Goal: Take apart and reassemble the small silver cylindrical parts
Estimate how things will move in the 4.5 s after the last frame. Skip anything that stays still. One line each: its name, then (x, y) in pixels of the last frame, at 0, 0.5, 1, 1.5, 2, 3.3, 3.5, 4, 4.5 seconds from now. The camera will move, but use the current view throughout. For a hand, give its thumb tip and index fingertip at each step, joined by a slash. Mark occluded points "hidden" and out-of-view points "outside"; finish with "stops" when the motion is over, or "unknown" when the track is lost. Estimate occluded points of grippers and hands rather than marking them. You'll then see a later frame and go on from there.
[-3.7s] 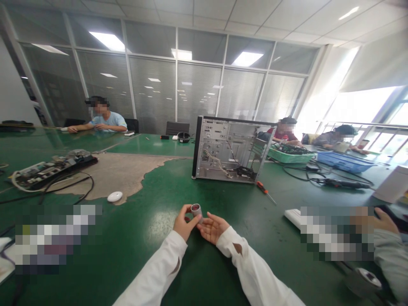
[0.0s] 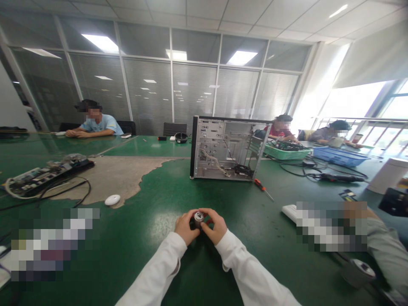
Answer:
right hand: (205, 227)/(199, 211) (204, 227)/(200, 210) (203, 224)/(198, 212) (204, 220)/(200, 216) (205, 220)/(200, 217) (205, 218)/(201, 217) (206, 217)/(202, 216) (211, 212)/(209, 212) (211, 217)/(210, 218)

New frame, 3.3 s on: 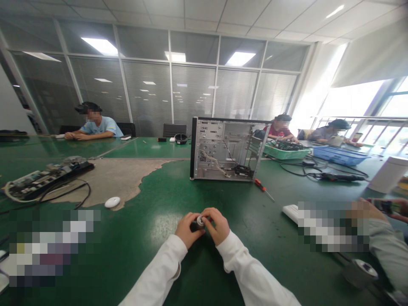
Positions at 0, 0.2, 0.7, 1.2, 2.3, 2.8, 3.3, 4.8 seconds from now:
silver metal cylinder: (200, 223) (200, 222) (200, 221) (199, 221) (199, 220) (199, 220) (199, 220) (401, 305)
right hand: (206, 219)/(202, 219) (206, 218)/(202, 218) (212, 213)/(210, 214) (212, 218)/(211, 219) (229, 200)/(226, 202) (231, 201)/(229, 203) (220, 210)/(220, 207) (378, 292)/(398, 281)

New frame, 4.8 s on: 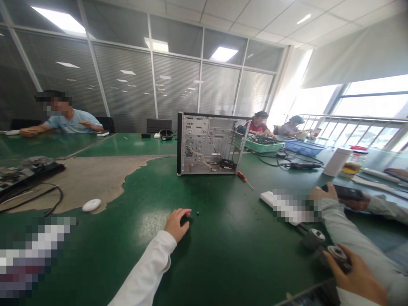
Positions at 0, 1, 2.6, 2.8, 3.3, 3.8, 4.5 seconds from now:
silver metal cylinder: (339, 258) (288, 228) stops
silver metal cylinder: (313, 240) (313, 240) (313, 240) (313, 240) (313, 240) (287, 233) (260, 226)
tiny dark insert: (198, 213) (198, 213) (319, 232) (319, 233) (316, 233) hidden hidden
right hand: (325, 251)/(338, 241) (210, 231)/(204, 214) (322, 234)/(321, 233) (322, 234)/(322, 231) (318, 236)/(320, 234) unknown

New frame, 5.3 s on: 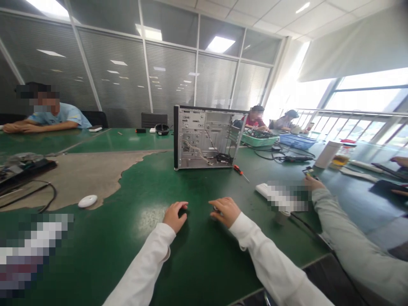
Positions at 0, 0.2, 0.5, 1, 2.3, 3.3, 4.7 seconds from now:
silver metal cylinder: (215, 212) (188, 209) (183, 206) (183, 208) (188, 203) (189, 206) (183, 203)
left hand: (184, 215)/(188, 204) (182, 215)/(187, 205) (179, 214)/(183, 199) (187, 216)/(185, 203) (187, 214)/(184, 198) (190, 211)/(188, 203) (186, 206)/(181, 206)
right hand: (212, 214)/(209, 204) (189, 216)/(186, 203) (181, 213)/(182, 194) (195, 207)/(190, 195) (189, 202)/(193, 196) (189, 199)/(182, 207) (192, 203)/(191, 194)

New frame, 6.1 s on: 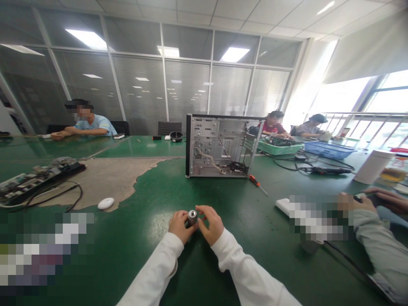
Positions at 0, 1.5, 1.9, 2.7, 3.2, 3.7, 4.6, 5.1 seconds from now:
silver metal cylinder: (192, 218) (192, 217) (192, 217) (192, 217) (193, 219) (197, 220) (346, 272) (327, 250)
right hand: (201, 221)/(195, 207) (207, 220)/(202, 213) (220, 214)/(214, 214) (220, 212)/(217, 211) (202, 229)/(193, 209) (199, 229)/(196, 212) (333, 270)/(341, 255) (304, 264)/(299, 246)

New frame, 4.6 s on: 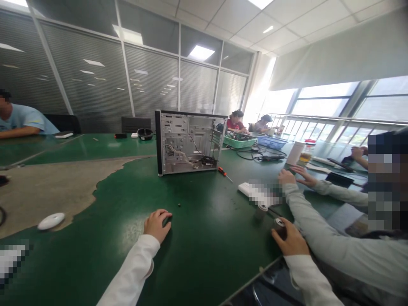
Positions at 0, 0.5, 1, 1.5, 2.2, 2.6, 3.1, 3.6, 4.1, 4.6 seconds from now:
silver metal cylinder: (262, 213) (262, 213) (262, 213) (262, 213) (262, 213) (262, 213) (262, 213) (261, 211) (237, 205) (179, 214)
silver metal cylinder: (280, 228) (269, 215) stops
tiny dark insert: (179, 205) (179, 205) (175, 205) (216, 216) (275, 205) (271, 206) hidden hidden hidden hidden
left hand: (168, 222)/(172, 216) (168, 223)/(172, 217) (167, 225)/(171, 218) (168, 225)/(171, 218) (168, 224)/(172, 217) (168, 224)/(171, 217) (168, 224)/(172, 217) (167, 224)/(171, 218) (167, 225)/(171, 218) (169, 226)/(167, 208)
right hand: (274, 229)/(278, 217) (257, 230)/(253, 218) (181, 208)/(175, 205) (221, 221)/(215, 217) (276, 207)/(277, 205) (272, 207)/(273, 205) (270, 208)/(271, 206) (265, 213)/(258, 206) (238, 208)/(234, 201) (182, 218)/(176, 205)

